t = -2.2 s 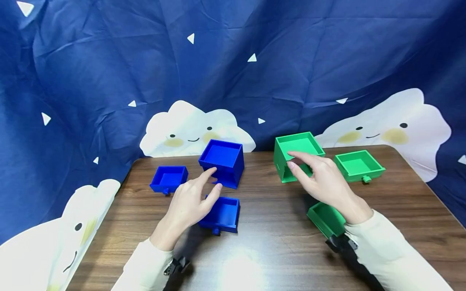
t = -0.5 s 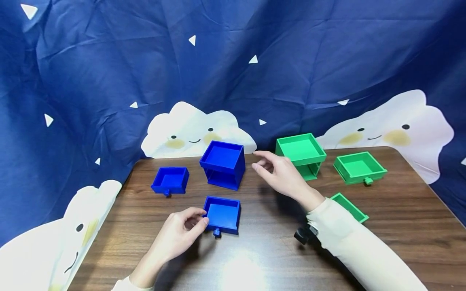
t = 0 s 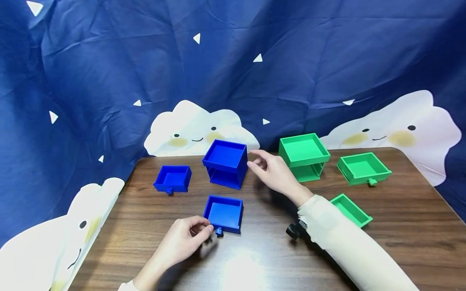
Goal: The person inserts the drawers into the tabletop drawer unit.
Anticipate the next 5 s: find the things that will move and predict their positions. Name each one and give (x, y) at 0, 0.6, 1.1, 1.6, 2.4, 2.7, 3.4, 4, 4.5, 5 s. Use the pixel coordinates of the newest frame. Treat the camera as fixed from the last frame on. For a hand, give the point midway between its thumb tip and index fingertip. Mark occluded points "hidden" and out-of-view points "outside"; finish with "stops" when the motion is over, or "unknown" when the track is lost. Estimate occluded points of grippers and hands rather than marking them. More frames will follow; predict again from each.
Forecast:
blue plastic drawer with knob: (224, 214) (224, 214) (224, 214) (223, 214) (220, 212) (219, 206) (218, 196) (219, 192) (219, 191) (220, 188)
left hand: (218, 227) (221, 234) (226, 236) (229, 234) (226, 227) (225, 220) (224, 210) (224, 206) (224, 204) (224, 201)
right hand: (255, 158) (248, 157) (243, 154) stops

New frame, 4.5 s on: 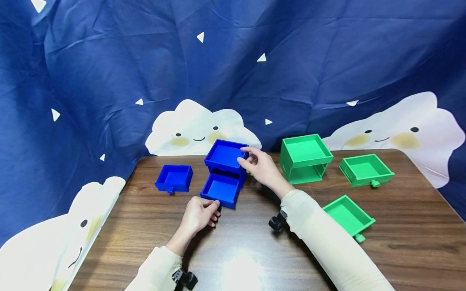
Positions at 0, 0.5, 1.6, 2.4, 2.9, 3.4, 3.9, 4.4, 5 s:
blue plastic drawer with knob: (221, 191) (221, 188) (223, 185) (225, 183) (225, 181) stops
left hand: (226, 205) (226, 201) (226, 197) (229, 192) (231, 188) (232, 188) (232, 186) (232, 184) (228, 186)

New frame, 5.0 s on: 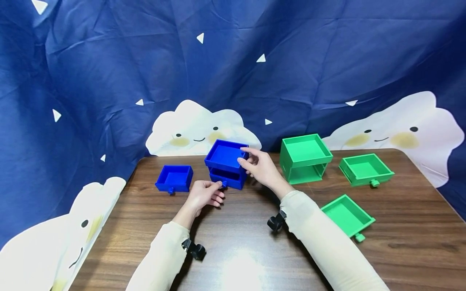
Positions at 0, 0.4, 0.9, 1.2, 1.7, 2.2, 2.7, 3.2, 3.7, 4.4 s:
left hand: (228, 186) (216, 187) (201, 189) (193, 191) (183, 191) (177, 189) (178, 189) (180, 192) stops

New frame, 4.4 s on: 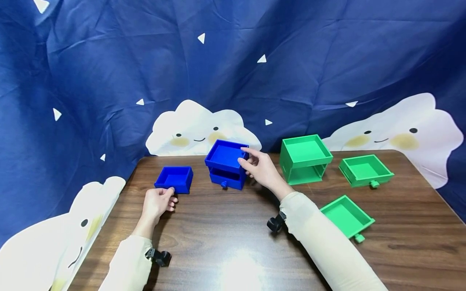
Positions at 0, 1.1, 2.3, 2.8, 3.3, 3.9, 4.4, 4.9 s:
blue plastic drawer with knob: (174, 179) (181, 183) (202, 184) (210, 184) (216, 184) (217, 183) stops
left hand: (180, 192) (185, 194) (204, 197) (212, 197) (220, 197) (223, 197) stops

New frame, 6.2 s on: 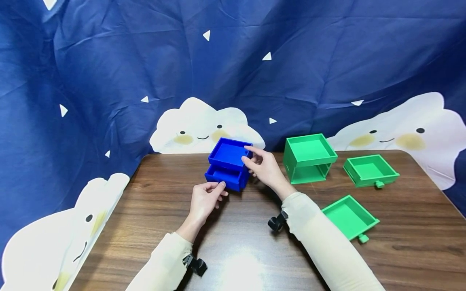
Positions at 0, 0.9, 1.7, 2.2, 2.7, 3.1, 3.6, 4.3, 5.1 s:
left hand: (231, 186) (233, 181) (234, 178) (235, 176) (235, 178) (232, 183) (244, 191) (259, 188) (270, 184)
right hand: (248, 153) (248, 153) (248, 152) (248, 153) (248, 153) (254, 152) (264, 163) (279, 170) (297, 175)

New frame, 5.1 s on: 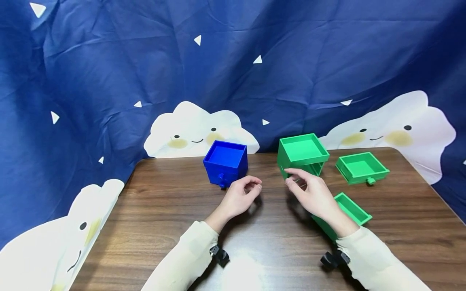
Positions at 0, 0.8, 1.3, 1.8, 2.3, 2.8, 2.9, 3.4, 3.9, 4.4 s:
left hand: (265, 185) (276, 175) (278, 168) (282, 160) (286, 152) (288, 147) (289, 147) (293, 146) stops
right hand: (291, 174) (306, 178) (316, 181) (323, 189) (336, 198) (355, 209) (357, 212) (365, 220) (369, 226) (369, 229)

